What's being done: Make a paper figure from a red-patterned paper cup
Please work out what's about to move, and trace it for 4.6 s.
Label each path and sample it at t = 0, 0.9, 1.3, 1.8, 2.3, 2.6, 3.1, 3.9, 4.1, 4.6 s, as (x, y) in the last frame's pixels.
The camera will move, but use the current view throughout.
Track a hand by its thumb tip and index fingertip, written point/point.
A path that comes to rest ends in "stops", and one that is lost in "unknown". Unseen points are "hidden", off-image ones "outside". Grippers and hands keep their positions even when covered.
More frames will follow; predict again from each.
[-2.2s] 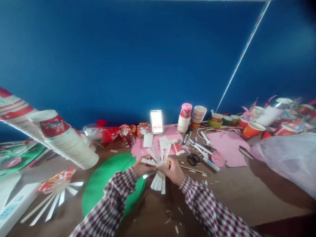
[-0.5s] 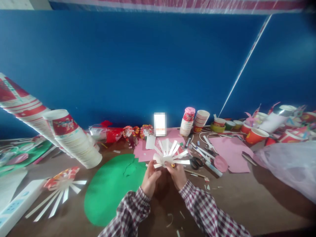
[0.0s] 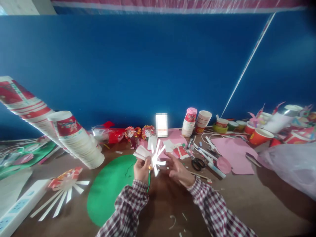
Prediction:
paper cup cut into radiating white strips: (166, 163) (159, 166) (157, 165) (159, 168) (161, 169) stops
right hand: (171, 173)/(165, 153) (167, 156)/(173, 144) (176, 148)/(169, 149) (165, 167)/(162, 163) (168, 160)/(161, 159) (165, 163)/(161, 160) (163, 164)/(161, 160) (163, 161)/(160, 157) stops

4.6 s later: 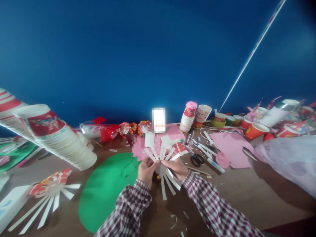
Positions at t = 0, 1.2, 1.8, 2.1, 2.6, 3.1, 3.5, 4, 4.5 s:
paper cup cut into radiating white strips: (161, 169) (160, 170) (154, 166) (156, 166) (154, 164) (152, 162) (153, 161) (156, 161) (157, 159)
left hand: (159, 160)/(156, 155) (159, 160)/(158, 154) (152, 156)/(149, 153) (155, 157)/(154, 155) (153, 156)/(151, 157) (150, 154)/(148, 158) (152, 155)/(149, 157) (155, 156)/(154, 155) (153, 156)/(152, 157)
right hand: (163, 160)/(161, 154) (162, 162)/(160, 157) (163, 168)/(160, 153) (168, 157)/(165, 152) (174, 146)/(165, 149) (155, 173)/(152, 165) (160, 161)/(157, 161) (162, 159)/(161, 160) (164, 156)/(163, 158)

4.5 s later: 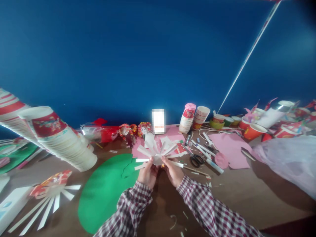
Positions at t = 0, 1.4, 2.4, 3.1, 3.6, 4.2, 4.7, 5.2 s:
paper cup cut into radiating white strips: (157, 160) (159, 158) (156, 158) (164, 175) (164, 178) stops
thin wooden stick: (192, 170) (192, 170) (192, 170) (192, 170) (192, 170) (192, 170) (185, 175) (180, 162)
left hand: (153, 157)/(152, 157) (153, 158)/(152, 158) (151, 156)/(150, 156) (145, 152)/(145, 151) (150, 156)/(148, 156) (153, 159)/(152, 157) (161, 169)/(163, 166) (160, 168)/(163, 169)
right hand: (164, 157)/(163, 159) (165, 155)/(163, 159) (163, 158)/(163, 157) (166, 168)/(164, 160) (167, 163)/(164, 160) (181, 159)/(179, 156) (183, 166)/(182, 168) (172, 155)/(172, 154)

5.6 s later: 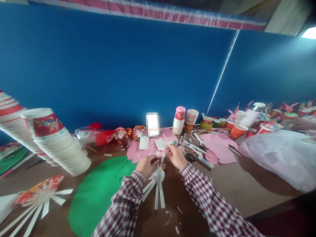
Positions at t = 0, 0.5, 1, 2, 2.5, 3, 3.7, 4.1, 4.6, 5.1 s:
paper cup cut into radiating white strips: (159, 175) (156, 173) (153, 172) (149, 172) (150, 173) stops
thin wooden stick: (168, 145) (164, 143) (159, 147) (163, 146) (162, 148) (169, 154) stops
left hand: (158, 161)/(161, 159) (152, 157)/(152, 152) (156, 155)/(155, 153) (148, 154)/(148, 154) (147, 152)/(148, 154) (152, 155)/(153, 158) (154, 157)/(154, 159) (154, 157)/(155, 159) (155, 158)/(156, 159) (155, 159)/(156, 160)
right hand: (166, 152)/(165, 151) (161, 150)/(161, 151) (156, 151)/(156, 153) (172, 141)/(172, 145) (168, 144)/(167, 153) (156, 157)/(156, 155) (158, 157)/(157, 158) (157, 157)/(155, 156) stops

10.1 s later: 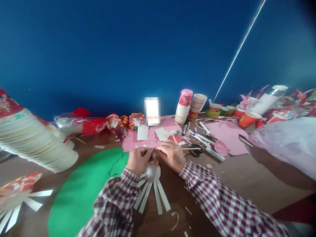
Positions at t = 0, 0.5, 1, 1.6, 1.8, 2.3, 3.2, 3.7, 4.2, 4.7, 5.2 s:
left hand: (155, 149)/(155, 155) (155, 149)/(155, 154) (154, 149)/(156, 152) (154, 148)/(155, 153) (154, 148)/(155, 151) (155, 149)/(154, 147) (155, 149)/(149, 140) (154, 151)/(151, 142) (155, 148)/(150, 141) stops

